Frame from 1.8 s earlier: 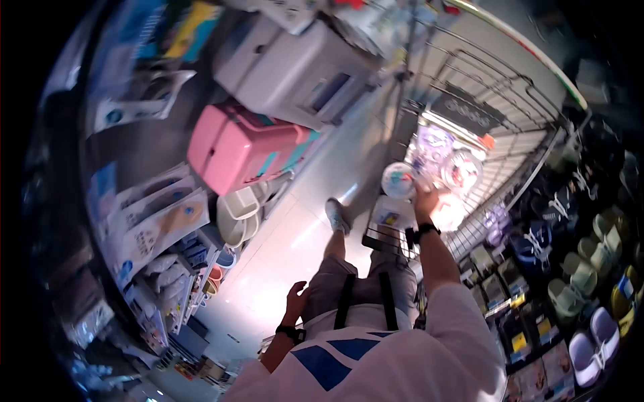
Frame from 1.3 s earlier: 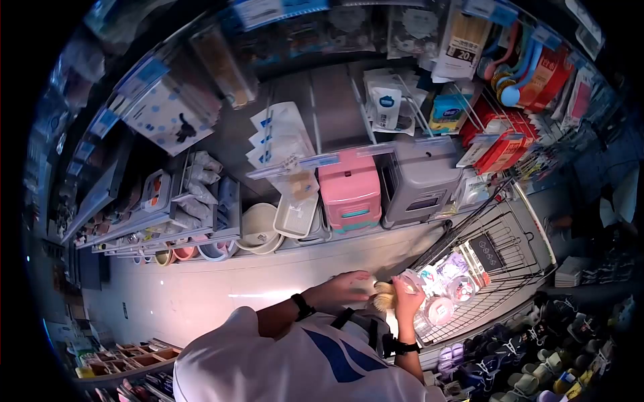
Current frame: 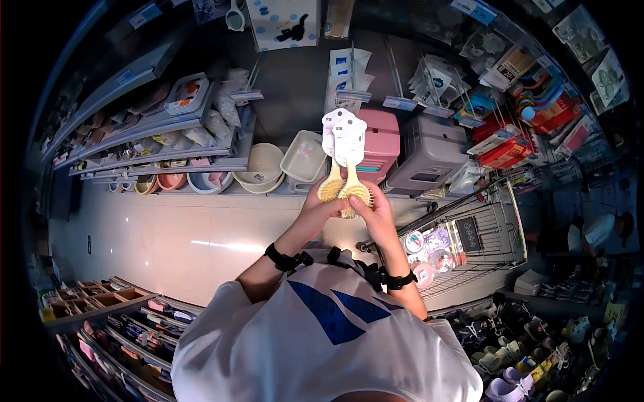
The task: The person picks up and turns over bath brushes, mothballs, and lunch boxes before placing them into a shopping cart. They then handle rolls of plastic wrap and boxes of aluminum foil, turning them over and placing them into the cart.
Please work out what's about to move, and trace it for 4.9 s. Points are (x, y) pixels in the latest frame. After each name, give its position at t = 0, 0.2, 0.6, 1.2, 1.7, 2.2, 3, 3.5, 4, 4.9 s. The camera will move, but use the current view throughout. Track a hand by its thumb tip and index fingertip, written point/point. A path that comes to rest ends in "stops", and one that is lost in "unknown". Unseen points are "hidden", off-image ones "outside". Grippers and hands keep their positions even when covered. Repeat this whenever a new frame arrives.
yellow bath brush with white tag: (351, 171) (352, 177) (304, 148) (198, 51) (197, 34) (201, 25) (205, 24) (186, 20) (194, 15) (168, 5)
yellow bath brush with white tag: (335, 169) (321, 170) (240, 158) (184, 132) (188, 123) (202, 119) (177, 26) (132, 22) (132, 23) (203, 81)
left hand: (345, 198)/(345, 175) (343, 206)/(334, 178) (250, 179)/(253, 164) (181, 149)/(184, 133) (186, 137)/(187, 125) (198, 131)/(201, 118) (155, 46)/(177, 26) (115, 45)/outside (118, 47)/(142, 0) (180, 73)/(201, 94)
right hand: (351, 197)/(352, 179) (346, 204)/(348, 190) (312, 177)/(324, 160) (216, 74)/(234, 58) (213, 59)/(231, 44) (218, 41)/(236, 30) (215, 48)/(239, 23) (214, 15)/(208, 19) (219, 8)/(211, 13) (195, 48)/(187, 47)

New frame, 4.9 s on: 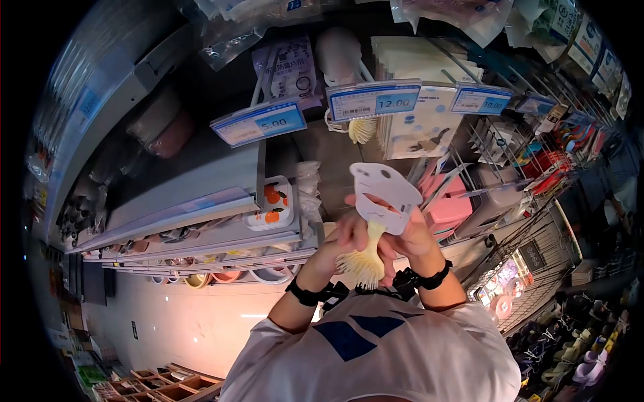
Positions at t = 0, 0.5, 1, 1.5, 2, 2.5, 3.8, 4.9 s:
yellow bath brush with white tag: (374, 229) (413, 177) (384, 157) (371, 144) (344, 129) (352, 121) stops
left hand: (356, 230)/(386, 250) (360, 177)/(363, 168) (372, 174)/(359, 152) (377, 185)/(377, 143) (369, 228)/(372, 207) (392, 293)/(395, 284) (518, 302)/(518, 289) (507, 268)/(504, 266)
right hand: (410, 212)/(353, 190) (426, 160)/(415, 155) (403, 127)/(383, 131) (388, 120)/(366, 121) (353, 98)/(345, 96) (420, 269)/(410, 265) (570, 288)/(571, 284) (509, 269)/(510, 273)

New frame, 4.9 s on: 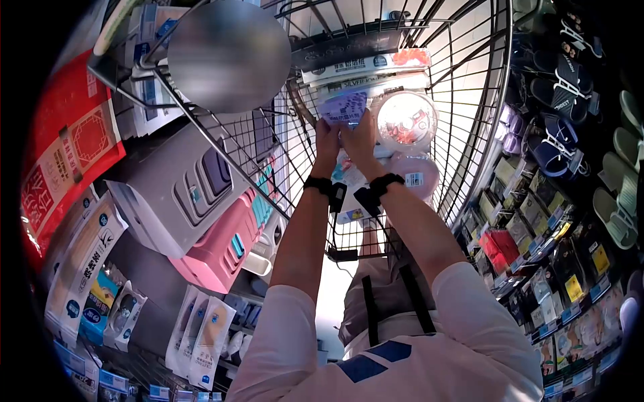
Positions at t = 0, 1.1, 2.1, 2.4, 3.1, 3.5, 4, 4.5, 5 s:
purple mothball packet: (347, 108) (278, 395) outside outside outside outside outside stops
purple mothball packet: (337, 111) (267, 388) outside outside outside outside outside outside outside
left hand: (340, 120)/(336, 112) (279, 393)/(265, 383) outside outside outside outside outside outside outside
right hand: (343, 123)/(360, 109) (285, 392)/(283, 391) outside outside outside outside outside outside outside

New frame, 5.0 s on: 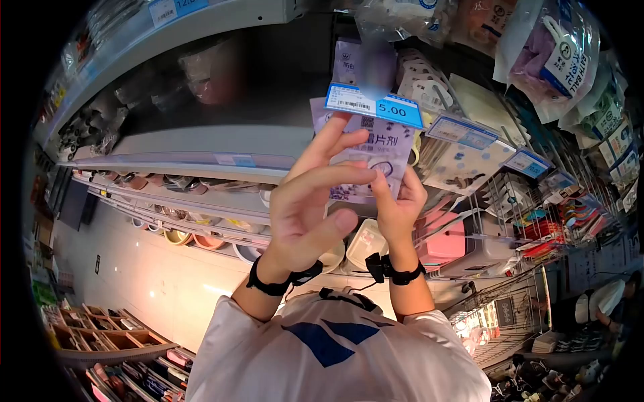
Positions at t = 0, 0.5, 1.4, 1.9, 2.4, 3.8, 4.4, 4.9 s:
purple mothball packet: (366, 151) (363, 121) (358, 85) (351, 93) stops
round pink lunch box: (465, 349) (465, 349) (465, 349) (465, 349) (465, 349) (465, 349) (465, 349) (339, 359)
metal shopping cart: (498, 320) (498, 320) (498, 320) (498, 320) (498, 320) (461, 335) (395, 342) (366, 334)
left hand: (352, 216)/(365, 166) (339, 243)/(360, 192) (306, 164)/(304, 146) (315, 170)/(315, 164) (317, 159)/(313, 156) (303, 140)/(289, 139) (292, 124)/(281, 116) (274, 104)/(260, 108)

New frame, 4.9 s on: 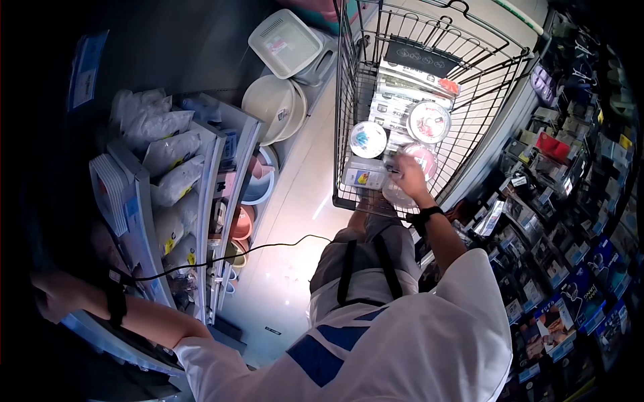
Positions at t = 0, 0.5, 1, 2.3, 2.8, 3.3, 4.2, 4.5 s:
round pink lunch box: (417, 163) (394, 186) (361, 217) (92, 363) (74, 334) stops
round clear lunch box with red label: (429, 123) (429, 123) (429, 123) (429, 123) (429, 123) (429, 123) (429, 123) (416, 132)
right hand: (393, 176)/(397, 164) (396, 166)/(410, 151) (376, 197)/(379, 167) unknown

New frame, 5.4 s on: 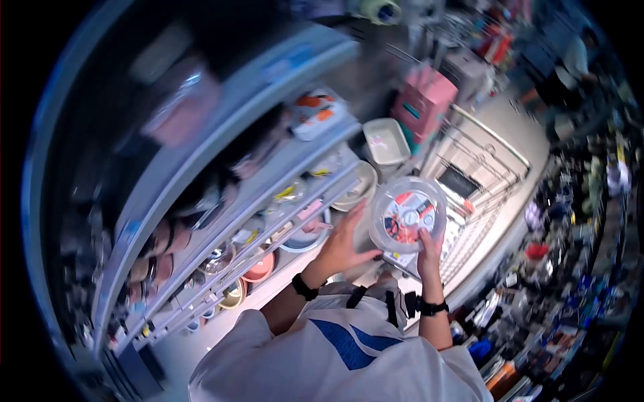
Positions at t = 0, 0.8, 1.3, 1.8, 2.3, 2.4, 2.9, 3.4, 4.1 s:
round clear lunch box with red label: (408, 215) (117, 182) (116, 173) (118, 170) (119, 167) (125, 162) (161, 163) hidden hidden
left hand: (376, 252)/(360, 204) (118, 249)/(91, 241) (115, 213)/(92, 205) (124, 205)/(100, 193) (133, 173)/(118, 158) (136, 170)/(119, 158) (367, 235)/(367, 224) (370, 263)/(366, 256) (414, 230)/(413, 210)
right hand: (421, 227)/(436, 206) (152, 229)/(140, 172) (145, 199)/(134, 170) (289, 218)/(291, 201) (391, 216)/(397, 201) (404, 211)/(410, 196) (452, 247)/(457, 247) (417, 269)/(424, 257) (426, 271)/(433, 257)

